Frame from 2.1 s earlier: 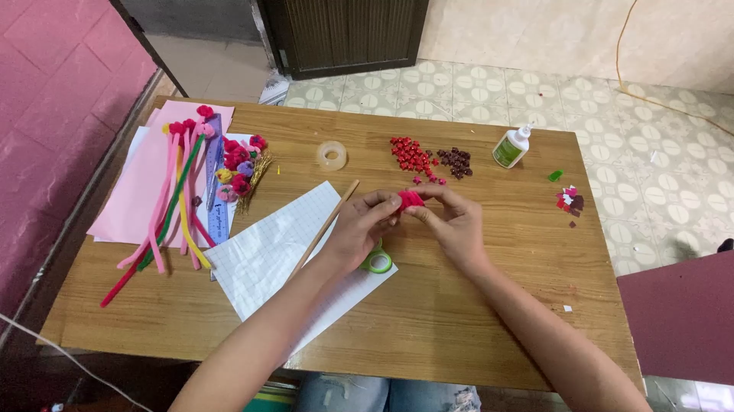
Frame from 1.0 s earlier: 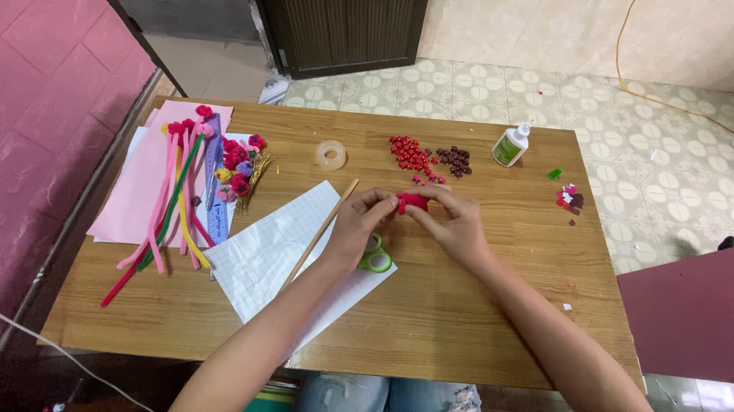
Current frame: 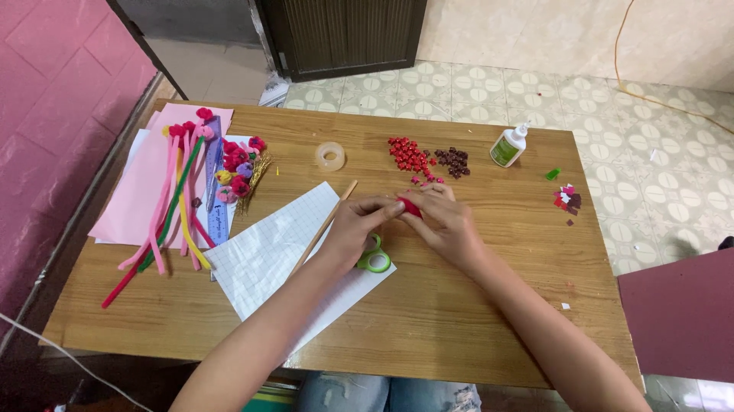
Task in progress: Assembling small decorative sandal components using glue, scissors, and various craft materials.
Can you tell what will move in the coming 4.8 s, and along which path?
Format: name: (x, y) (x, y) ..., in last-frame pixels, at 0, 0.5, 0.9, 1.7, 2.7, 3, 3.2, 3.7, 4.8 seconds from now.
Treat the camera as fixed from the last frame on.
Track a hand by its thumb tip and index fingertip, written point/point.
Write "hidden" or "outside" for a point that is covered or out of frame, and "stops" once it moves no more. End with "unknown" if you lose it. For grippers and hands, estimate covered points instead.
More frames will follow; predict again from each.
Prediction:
red pipe cleaner flower: (409, 207) (409, 206) (403, 211) (408, 213) (402, 211) (400, 207) (404, 205) (397, 199) (403, 196)
left hand: (402, 206)/(404, 206) (401, 204)/(402, 204) (397, 198)/(395, 207) (408, 216)/(407, 214) (401, 206)/(399, 210) (404, 213)/(402, 216) (397, 205)/(399, 210) (390, 198)/(397, 200) (403, 206)/(396, 191)
right hand: (402, 215)/(399, 194) (400, 216)/(400, 193) (404, 215)/(399, 202) (411, 214)/(401, 196) (409, 214)/(402, 206) (409, 215)/(401, 209) (408, 217)/(405, 197) (408, 210)/(405, 194) (407, 200)/(410, 204)

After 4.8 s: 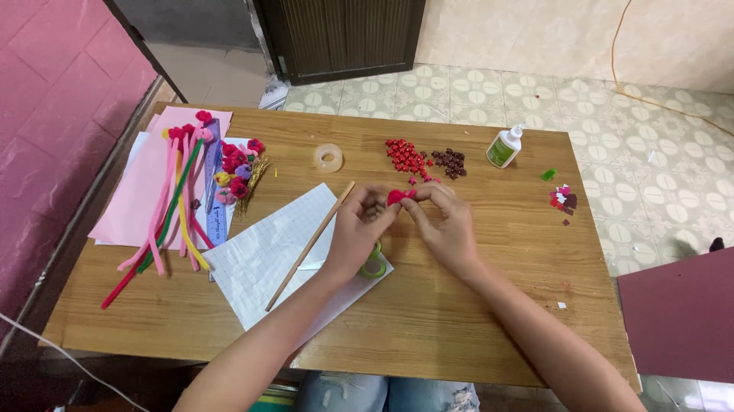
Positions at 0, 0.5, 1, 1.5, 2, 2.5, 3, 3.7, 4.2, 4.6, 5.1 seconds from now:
left hand: (399, 207)/(392, 192) (396, 203)/(400, 190) (387, 196)/(390, 190) (390, 199)/(392, 195) (396, 199)/(394, 188) (396, 201)/(398, 189) (394, 202)/(393, 187) (391, 198)/(390, 185) (396, 207)/(398, 202) (398, 207)/(398, 203) (390, 200)/(390, 200)
right hand: (403, 200)/(405, 204) (402, 198)/(403, 207) (410, 196)/(404, 205) (397, 209)/(397, 205) (403, 204)/(397, 196) (400, 209)/(402, 200) (401, 204)/(401, 185) (394, 205)/(397, 198) (402, 204)/(402, 199) (401, 205)/(401, 198) (395, 207)/(394, 203)

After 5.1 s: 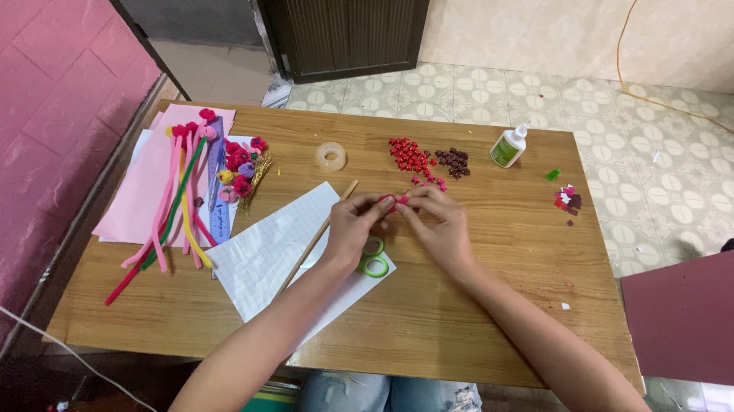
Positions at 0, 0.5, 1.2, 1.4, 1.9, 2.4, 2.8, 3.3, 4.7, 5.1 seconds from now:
left hand: (392, 199)/(391, 199) (398, 207)/(397, 206) (401, 207)/(402, 211) (391, 198)/(392, 200) (400, 205)/(402, 204) (395, 204)/(393, 208) (401, 204)/(403, 204) (399, 205)/(396, 198) stops
right hand: (397, 206)/(396, 202) (407, 207)/(402, 205) (406, 217)/(402, 218) (400, 218)/(399, 207) (407, 214)/(405, 224) (400, 217)/(404, 206) (406, 210)/(402, 217) (406, 201)/(407, 197) stops

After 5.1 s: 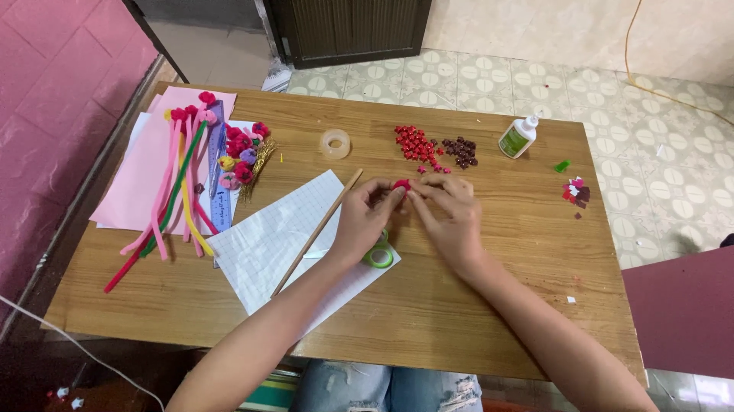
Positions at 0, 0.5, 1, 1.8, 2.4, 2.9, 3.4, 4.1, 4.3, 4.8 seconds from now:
red pipe cleaner flower: (403, 185) (406, 192) (402, 195) (405, 192) (411, 205) (412, 207) (411, 209) (407, 182) (391, 181) (406, 186)
left hand: (403, 190)/(406, 190) (406, 193)/(406, 190) (395, 195)/(402, 196) (403, 191)/(403, 190) (409, 208)/(405, 211) (410, 200)/(405, 206) (409, 202)/(402, 210) (410, 187)/(413, 182) (392, 183)/(398, 183) (407, 193)/(417, 168)
right hand: (409, 195)/(411, 187) (412, 191)/(407, 184) (406, 199)/(402, 194) (414, 197)/(412, 189) (410, 221)/(429, 236) (422, 203)/(444, 230) (428, 206)/(450, 233) (410, 197)/(407, 223) (409, 192)/(403, 199) (410, 191)/(411, 180)

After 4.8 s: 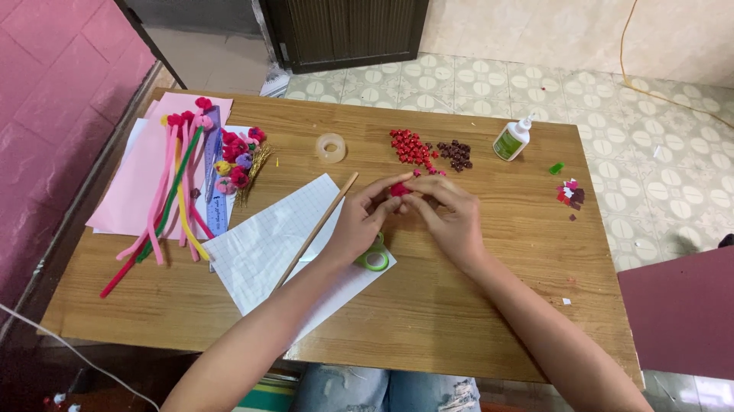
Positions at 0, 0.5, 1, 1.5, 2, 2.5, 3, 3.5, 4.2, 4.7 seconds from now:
left hand: (401, 197)/(410, 172) (407, 204)/(408, 181) (396, 198)/(401, 194) (397, 207)/(397, 198) (396, 199)/(408, 192) (394, 193)/(398, 171) (391, 185)/(393, 180) (397, 199)/(397, 186) (391, 191)/(409, 184) (394, 196)/(412, 185)
right hand: (404, 194)/(404, 184) (409, 193)/(408, 188) (412, 200)/(403, 195) (405, 206)/(406, 203) (412, 200)/(410, 202) (409, 192)/(408, 197) (405, 194)/(402, 205) (414, 196)/(405, 194) (398, 205)/(398, 201) (407, 198)/(403, 197)

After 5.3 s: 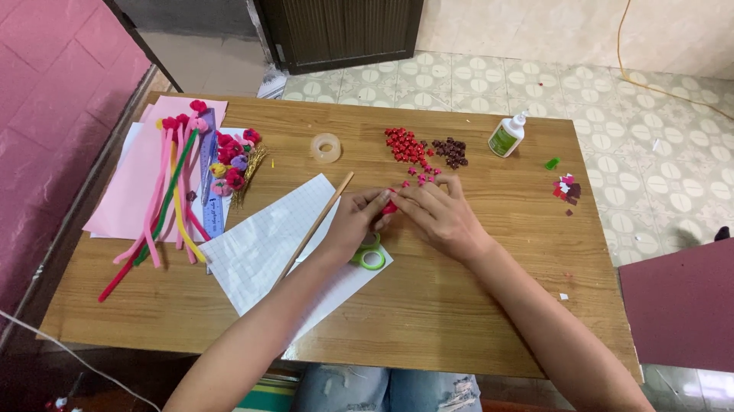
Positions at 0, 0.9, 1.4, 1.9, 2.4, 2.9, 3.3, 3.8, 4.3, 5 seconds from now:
red pipe cleaner flower: (389, 206) (398, 214) (389, 188) (389, 187) (398, 198) (390, 192) (393, 194) (392, 194) (387, 192) (384, 190)
left hand: (390, 191)/(401, 199) (400, 203)/(412, 196) (390, 193)/(397, 173) (394, 196)/(399, 183) (395, 193)/(402, 190) (383, 187)/(390, 193) (393, 194)/(394, 192) (388, 186)/(392, 188) (388, 188)/(390, 191) (382, 184)/(386, 187)
right hand: (402, 205)/(392, 198) (408, 211)/(401, 204) (411, 190)/(406, 171) (399, 197)/(400, 189) (406, 193)/(401, 189) (401, 197)/(400, 192) (398, 201)/(400, 198) (397, 199)/(395, 206) (396, 204)/(392, 198) (393, 196)/(399, 187)

